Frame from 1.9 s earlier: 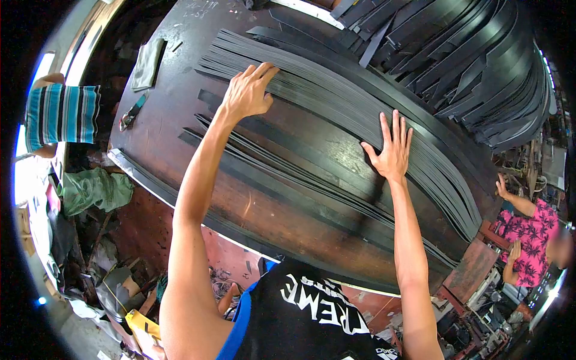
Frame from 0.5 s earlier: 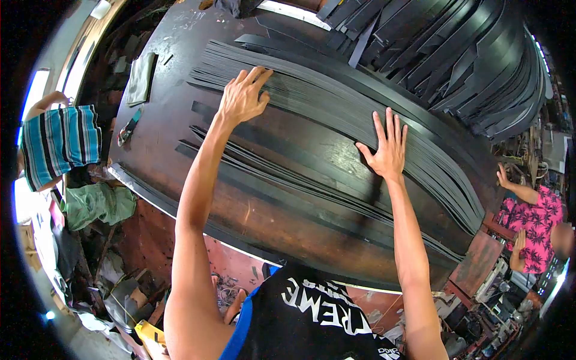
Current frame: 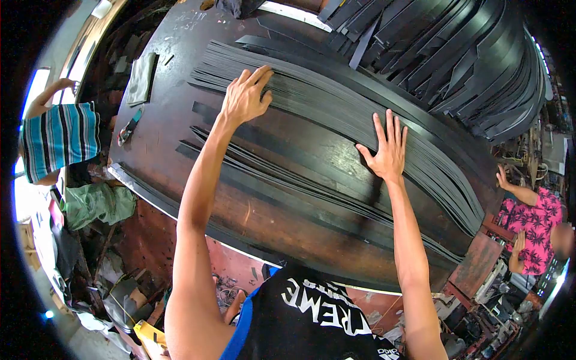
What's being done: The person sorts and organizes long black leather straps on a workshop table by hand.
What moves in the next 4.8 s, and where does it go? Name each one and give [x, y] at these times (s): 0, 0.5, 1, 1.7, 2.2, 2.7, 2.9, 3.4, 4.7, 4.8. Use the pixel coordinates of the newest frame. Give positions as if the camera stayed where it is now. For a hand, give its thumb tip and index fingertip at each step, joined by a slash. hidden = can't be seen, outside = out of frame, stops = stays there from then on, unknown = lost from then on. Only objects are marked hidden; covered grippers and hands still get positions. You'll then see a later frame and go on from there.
small bunch of black leather straps: [245, 246] [245, 246] [245, 246] [245, 246] [245, 246] [245, 246] [245, 246] [245, 246] [289, 265] [286, 264]
left hand: [267, 93]/[270, 71] [270, 87]/[276, 66] [270, 86]/[276, 67] [273, 83]/[279, 64] [272, 84]/[278, 65] [276, 85]/[278, 63] [281, 87]/[282, 61] [262, 119]/[294, 68] [214, 239]/[218, 223] [218, 237]/[221, 221]

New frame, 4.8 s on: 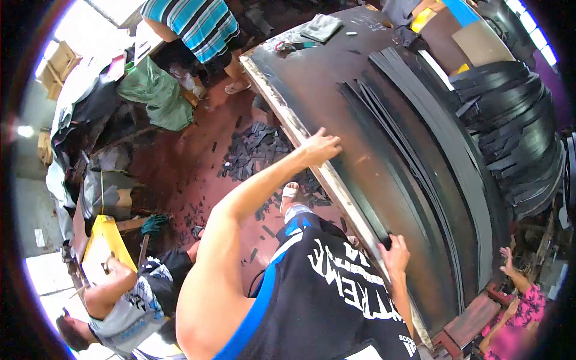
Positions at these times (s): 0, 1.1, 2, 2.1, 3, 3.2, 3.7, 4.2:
small bunch of black leather straps: [368, 214] [325, 146] [295, 100] [292, 96] [289, 92] stops
left hand: [320, 163]/[336, 152] [273, 85]/[293, 77] [275, 77]/[293, 65] [273, 79]/[290, 66] [237, 84]/[239, 75] [236, 88]/[238, 81] [226, 106]/[231, 102] [235, 89]/[239, 85]
right hand: [379, 245]/[391, 235] [342, 181]/[352, 166] [292, 111]/[304, 97] [286, 104]/[300, 93] [286, 97]/[298, 93] stops

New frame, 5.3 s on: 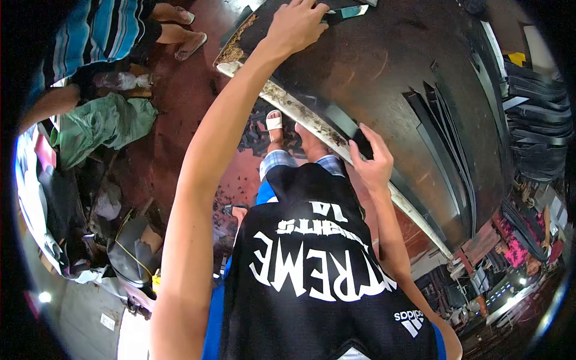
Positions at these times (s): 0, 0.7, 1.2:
teal utility knife: [337, 14] [236, 110] [217, 135]
small bunch of black leather straps: [356, 134] [335, 120] [332, 118]
left hand: [323, 25]/[323, 8] [238, 131]/[228, 111] [218, 155]/[212, 141]
right hand: [353, 142]/[363, 127] [335, 128]/[344, 113] [334, 125]/[338, 115]

